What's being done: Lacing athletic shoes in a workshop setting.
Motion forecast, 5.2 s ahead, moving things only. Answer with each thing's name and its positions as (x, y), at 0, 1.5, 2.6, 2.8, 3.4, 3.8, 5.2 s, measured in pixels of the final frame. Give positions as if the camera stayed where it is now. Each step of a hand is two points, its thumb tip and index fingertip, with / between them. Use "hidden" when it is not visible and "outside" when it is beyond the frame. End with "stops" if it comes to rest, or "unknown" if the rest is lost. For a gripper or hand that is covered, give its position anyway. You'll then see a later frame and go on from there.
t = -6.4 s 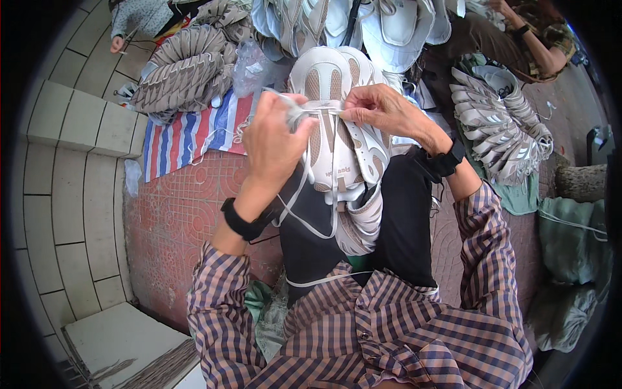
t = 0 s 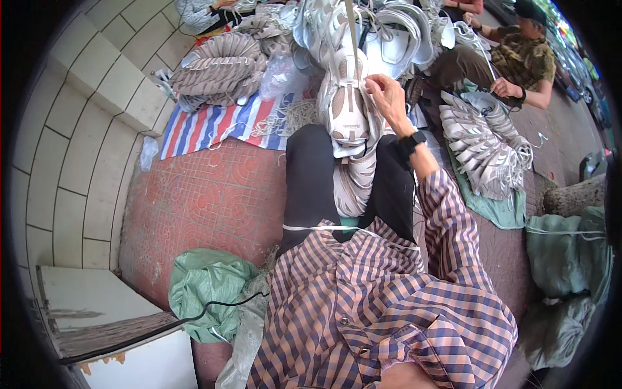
white flat shoelace: (349, 83) (368, 92) (339, 90) (343, 90) (345, 95) (341, 96) (349, 99)
right hand: (367, 84)/(365, 83) (423, 133)/(418, 137) (346, 93)/(338, 77) (351, 90)/(351, 81) (362, 119)/(365, 108) (357, 118)/(360, 113) (373, 120)/(377, 110)

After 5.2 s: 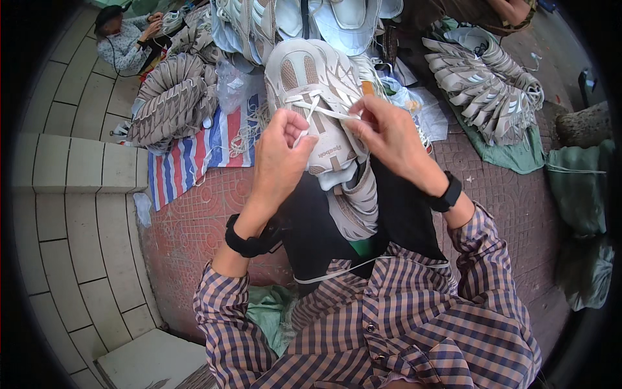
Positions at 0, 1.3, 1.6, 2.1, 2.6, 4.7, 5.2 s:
white flat shoelace: (314, 105) (318, 101) (313, 106) (308, 101) (307, 104) (311, 107) (326, 100)
left hand: (306, 133)/(301, 127) (292, 145)/(305, 117) (307, 161)/(319, 142) (295, 119)/(293, 114) (292, 109)/(289, 113) (213, 222)/(219, 209) (183, 297)/(180, 288)
right hand: (355, 122)/(356, 106) (377, 133)/(353, 118) (379, 134)/(359, 122) (327, 98)/(330, 90) (310, 102)/(325, 113) (402, 98)/(391, 95) (551, 150)/(552, 146)

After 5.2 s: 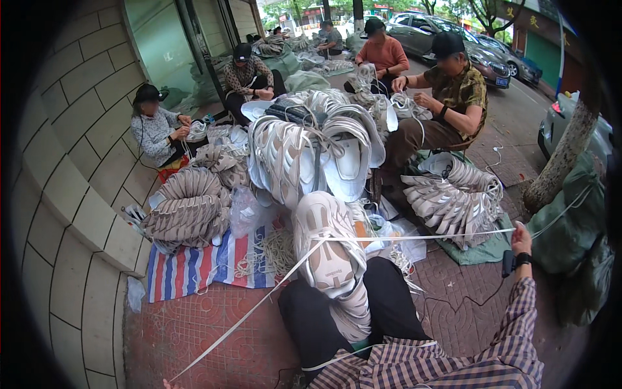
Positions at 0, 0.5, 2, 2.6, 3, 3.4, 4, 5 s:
left hand: outside/(161, 384) (172, 366)/(170, 360) (332, 246)/(329, 241) (303, 260)/(289, 239) (297, 258)/(294, 237) (299, 256)/(295, 238) (297, 264)/(299, 247) (324, 244)/(321, 239)
right hand: (509, 225)/(509, 221) (478, 226)/(471, 219) (339, 244)/(335, 246) (337, 230)/(334, 229) (328, 232)/(323, 226) (346, 251)/(341, 237) (314, 269)/(314, 260) (346, 245)/(332, 231)

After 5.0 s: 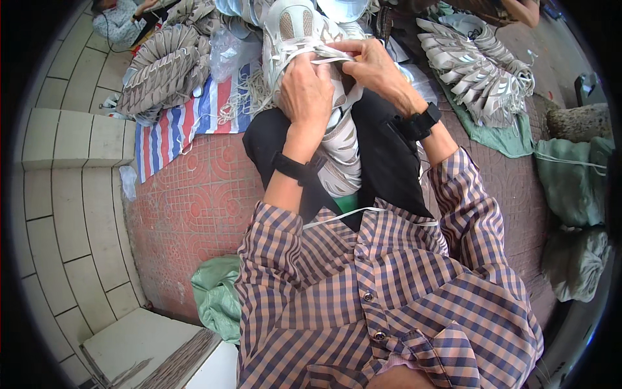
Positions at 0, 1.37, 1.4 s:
white flat shoelace: (316, 53) (317, 64) (321, 65)
left hand: (316, 64)/(313, 59) (296, 68)/(285, 62) (298, 72)/(286, 65)
right hand: (346, 68)/(329, 51) (409, 122)/(407, 127) (421, 118)/(418, 122)

